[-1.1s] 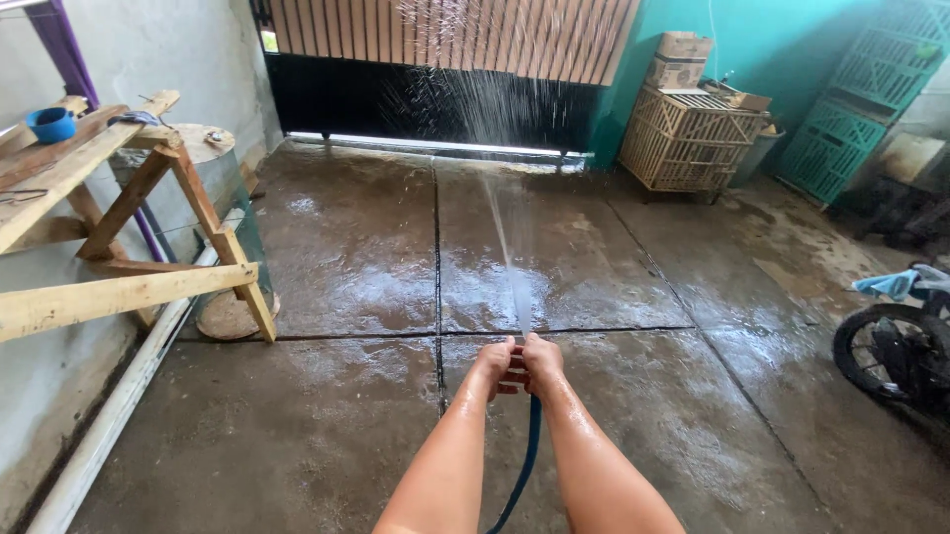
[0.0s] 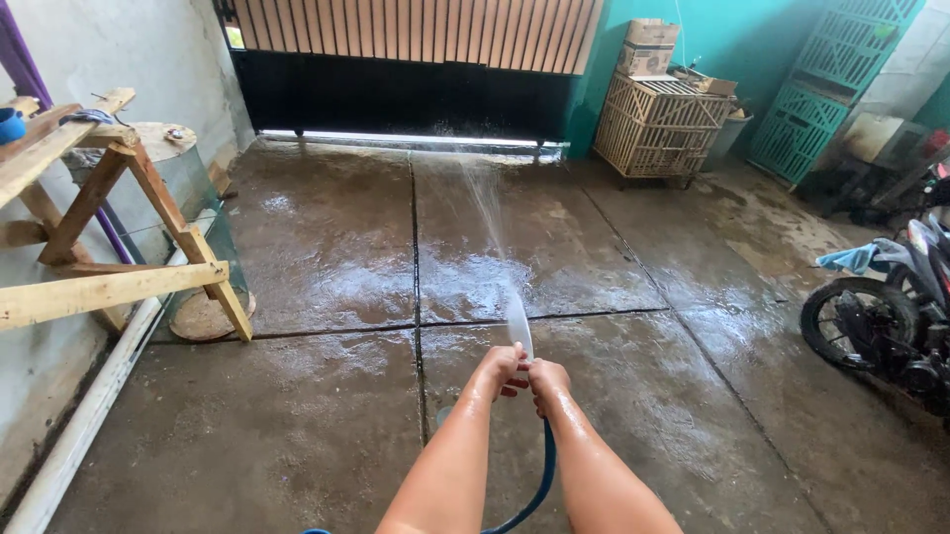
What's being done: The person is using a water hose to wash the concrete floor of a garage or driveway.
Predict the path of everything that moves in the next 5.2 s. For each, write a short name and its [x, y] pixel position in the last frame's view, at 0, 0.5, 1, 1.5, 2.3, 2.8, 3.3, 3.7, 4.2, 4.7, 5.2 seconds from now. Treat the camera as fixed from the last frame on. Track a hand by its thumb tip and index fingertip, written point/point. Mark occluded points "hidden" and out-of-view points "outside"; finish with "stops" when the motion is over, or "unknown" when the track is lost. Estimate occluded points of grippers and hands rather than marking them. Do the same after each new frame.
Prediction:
blue water hose: [549, 445] [580, 454] [580, 474] [497, 494] [556, 525] outside outside outside outside outside outside
left hand: [521, 343]/[528, 357] [556, 351]/[562, 363] [553, 362]/[556, 370] [475, 389]/[481, 395] [573, 423]/[576, 432] [698, 485]/[698, 495] [737, 497]/[734, 504] [723, 517]/[726, 526] outside outside outside
right hand: [536, 358]/[533, 379] [559, 364]/[563, 387] [577, 379]/[570, 396] [501, 380]/[490, 404] [584, 405]/[567, 427] [700, 466]/[682, 486] [741, 476]/[719, 497] [736, 501]/[711, 514] outside outside outside

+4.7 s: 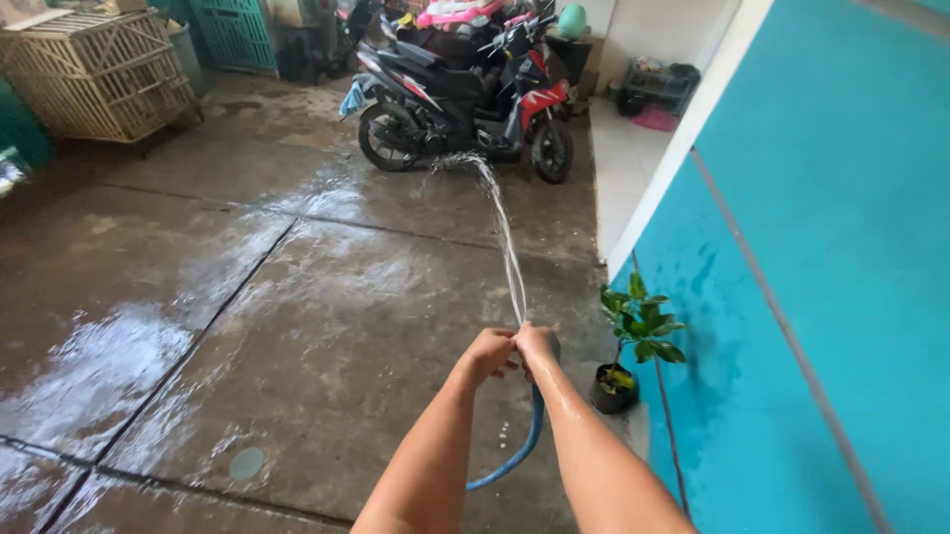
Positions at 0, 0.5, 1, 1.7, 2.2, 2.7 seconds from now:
blue water hose: [536, 415] [601, 473] [590, 471] [509, 489] [464, 491] [452, 488]
left hand: [520, 340]/[525, 340] [583, 389]/[585, 387] [581, 383]/[581, 384] [516, 415]/[511, 419] [461, 420]/[458, 427] [439, 416]/[436, 424]
right hand: [524, 323]/[516, 345] [589, 373]/[577, 393] [575, 367]/[570, 386] [508, 383]/[495, 409] [462, 390]/[452, 411] [433, 386]/[429, 410]

